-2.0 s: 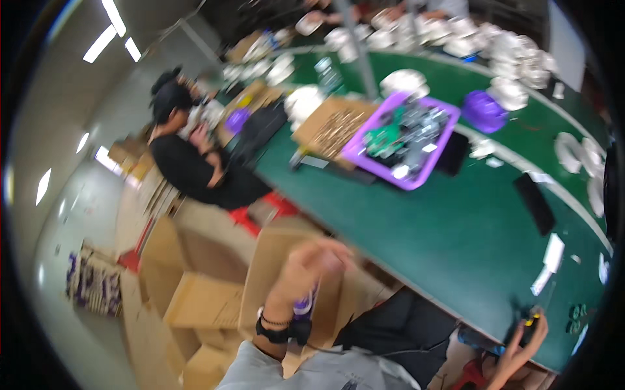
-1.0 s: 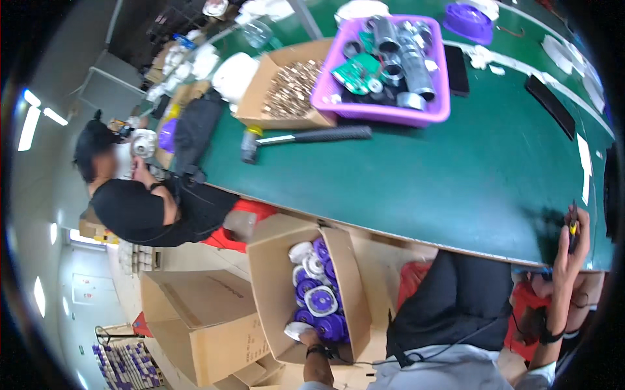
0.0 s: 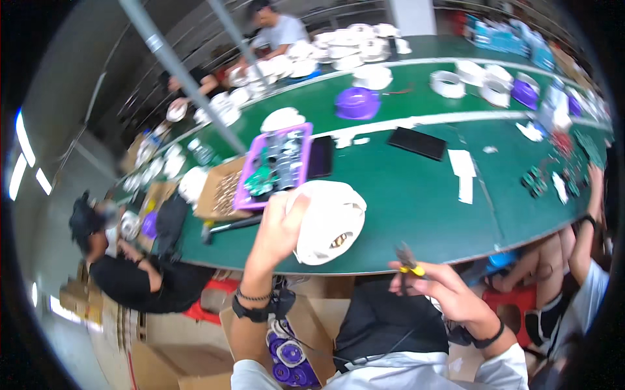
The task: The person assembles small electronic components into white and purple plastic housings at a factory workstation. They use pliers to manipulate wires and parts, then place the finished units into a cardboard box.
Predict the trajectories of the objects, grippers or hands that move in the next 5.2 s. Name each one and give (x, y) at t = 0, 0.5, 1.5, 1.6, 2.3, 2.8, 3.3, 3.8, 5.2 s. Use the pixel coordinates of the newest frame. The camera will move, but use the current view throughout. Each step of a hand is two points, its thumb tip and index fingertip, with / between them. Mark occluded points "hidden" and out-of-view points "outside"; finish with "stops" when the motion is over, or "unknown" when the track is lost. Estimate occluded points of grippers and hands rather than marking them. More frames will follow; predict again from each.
yellow and black pliers: (410, 269) (407, 226) (398, 208) (398, 208) (399, 206) (399, 205) (397, 202) (393, 192) (402, 215)
white plastic housing: (327, 222) (367, 192) (367, 183) (366, 182) (361, 178) (364, 179) (364, 176) (364, 173) (369, 190)
copper-wound motor stator with wires: hidden (377, 204) (380, 194) (378, 193) (376, 186) (381, 187) (383, 183) hidden (377, 201)
left hand: (305, 199)/(312, 207) (377, 157)/(364, 165) (384, 147)/(367, 158) (383, 147)/(365, 158) (380, 144)/(361, 144) (384, 148)/(364, 146) (384, 139)/(366, 146) (389, 143)/(370, 144) (381, 155)/(365, 159)
right hand: (413, 280)/(398, 276) (411, 238)/(409, 244) (410, 236)/(415, 219) (410, 234)/(416, 218) (406, 236)/(406, 222) (422, 235)/(413, 207) (421, 224)/(419, 209) (416, 221)/(414, 195) (413, 237)/(414, 232)

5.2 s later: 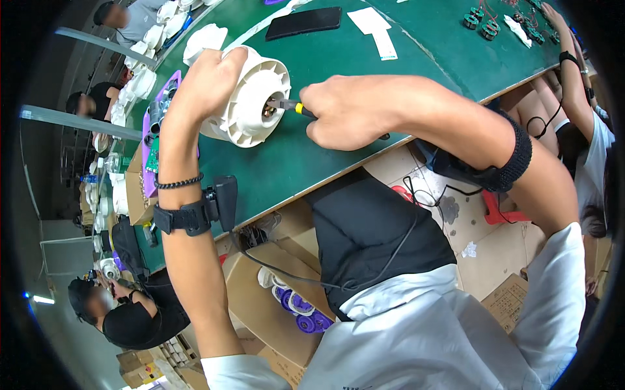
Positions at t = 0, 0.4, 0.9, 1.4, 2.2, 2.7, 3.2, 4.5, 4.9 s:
yellow and black pliers: (298, 108) (282, 100) (274, 105) (311, 105) (300, 101) (287, 112) (344, 112) (300, 114) (283, 100)
white plastic housing: (252, 100) (249, 100) (243, 96) (244, 101) (248, 101) (249, 105) (269, 100) (260, 96) (256, 90)
left hand: (241, 54)/(233, 70) (241, 57)/(236, 63) (233, 55)/(226, 67) (234, 57)/(234, 72) (240, 50)/(229, 75) (238, 65)/(224, 78) (249, 66)/(254, 89) (255, 50)/(241, 68) (242, 43)/(234, 62)
right hand: (325, 128)/(329, 121) (332, 116)/(316, 91) (304, 124)/(303, 106) (313, 123)/(330, 131) (322, 122)/(328, 119) (316, 134)/(309, 103) (354, 124)/(338, 98) (325, 137)/(327, 120) (316, 113)/(316, 94)

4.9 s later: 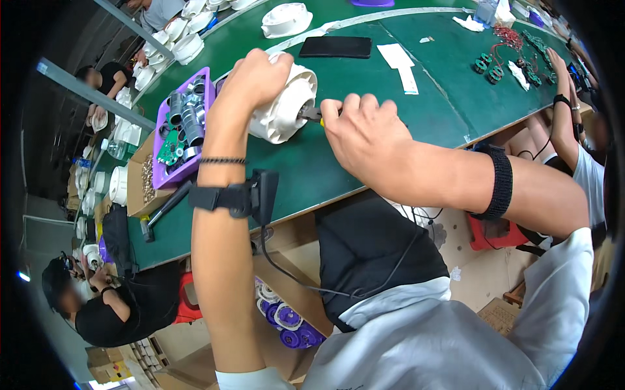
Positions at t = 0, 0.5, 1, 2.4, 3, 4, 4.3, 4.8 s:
yellow and black pliers: (317, 116) (319, 132) (324, 134) (312, 117) (314, 122) (334, 125) (331, 118) (328, 117)
white plastic housing: (285, 102) (287, 99) (290, 100) (270, 97) (268, 97) (301, 85) stops
copper-wound motor stator with wires: (300, 121) (293, 116) (296, 118) (280, 112) (284, 111) (299, 109) stops
left hand: (283, 55)/(267, 72) (296, 58)/(273, 74) (300, 58)/(279, 74) (276, 55)/(260, 75) (262, 52)/(256, 59) (319, 63)/(290, 55) (316, 60)/(284, 57) (310, 55)/(284, 58)
right hand: (346, 132)/(348, 115) (314, 150)/(327, 154) (327, 153)/(331, 148) (321, 135)/(329, 135) (331, 142)/(336, 130) (342, 142)/(349, 152) (338, 136)/(335, 138) (329, 136)/(338, 137)

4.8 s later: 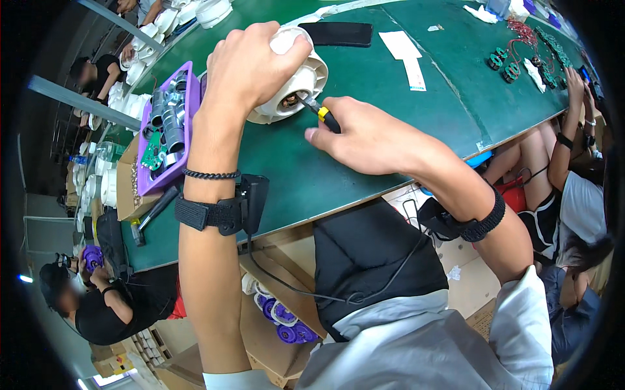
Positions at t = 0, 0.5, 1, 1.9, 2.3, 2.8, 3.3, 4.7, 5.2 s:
yellow and black pliers: (322, 114) (306, 94) (316, 85) (337, 101) (435, 169) (510, 99) (521, 113) (458, 113) (377, 108)
white plastic housing: (289, 80) (282, 78) (297, 75) (309, 75) (273, 80) (283, 69) (274, 65) (208, 7) (208, 7)
copper-wound motor stator with wires: (291, 100) (290, 86) (304, 81) (321, 81) (404, 107) (499, 76) (488, 75) hidden hidden
left hand: (301, 42)/(273, 45) (293, 33)/(263, 35) (311, 27)/(275, 34) (319, 21)/(288, 30) (281, 43)/(259, 49) (282, 42)/(258, 52) (283, 48)/(247, 61) (182, 269)/(204, 279) (189, 277)/(192, 275)
right hand: (322, 137)/(334, 137) (329, 124)/(328, 112) (345, 122)/(346, 108) (341, 120)/(353, 116) (423, 180)/(431, 169) (509, 111)/(517, 107) (519, 133)/(528, 115) (457, 121)/(461, 97) (380, 120)/(372, 93)

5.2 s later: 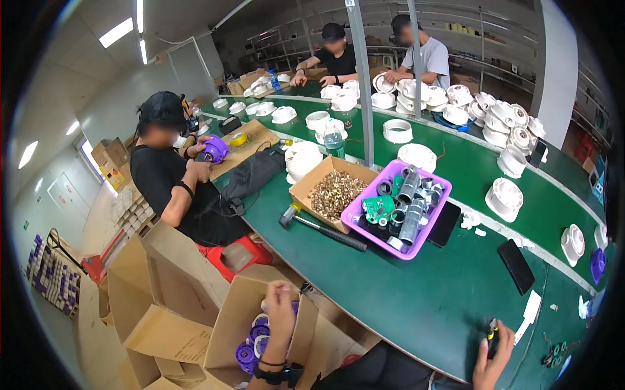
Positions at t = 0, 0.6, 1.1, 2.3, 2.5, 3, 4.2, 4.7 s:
yellow and black pliers: (492, 334) (484, 334) (481, 335) (480, 338) hidden hidden (481, 322) (480, 318)
small green coil component: hidden hidden hidden hidden hidden (356, 106) (457, 145) (565, 302)
left hand: (286, 286)/(289, 287) (348, 282)/(350, 283) (344, 283)/(347, 284) (379, 108)/(372, 107) (361, 124)/(355, 112) (357, 116)/(350, 114) (453, 142)/(451, 139) (565, 298)/(567, 291)
right hand: (487, 341)/(498, 325) (478, 342)/(493, 326) (477, 345)/(491, 328) (475, 348)/(492, 332) (473, 353)/(490, 340) (469, 358)/(488, 346) (473, 332)/(489, 322) (471, 328)/(487, 319)

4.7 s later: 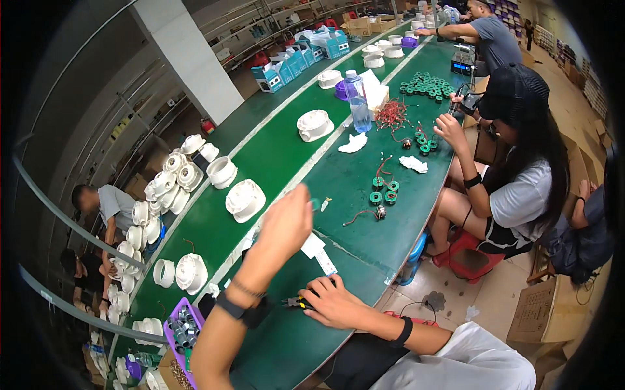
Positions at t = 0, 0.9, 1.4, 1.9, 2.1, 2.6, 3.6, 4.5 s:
yellow and black pliers: (300, 303) (322, 276) (323, 243) (325, 234) (329, 234) (322, 242) (335, 251) (335, 342)
purple plastic housing: hidden hidden hidden hidden hidden outside outside (258, 344)
left hand: (309, 205)/(303, 202) outside outside outside outside outside outside (281, 353)/(259, 337)
right hand: (307, 312)/(304, 295) (326, 281)/(313, 270) (331, 251)/(319, 237) (333, 243)/(322, 227) (339, 242)/(327, 229) (330, 250)/(317, 236) (337, 259)/(330, 246) (339, 349)/(325, 337)

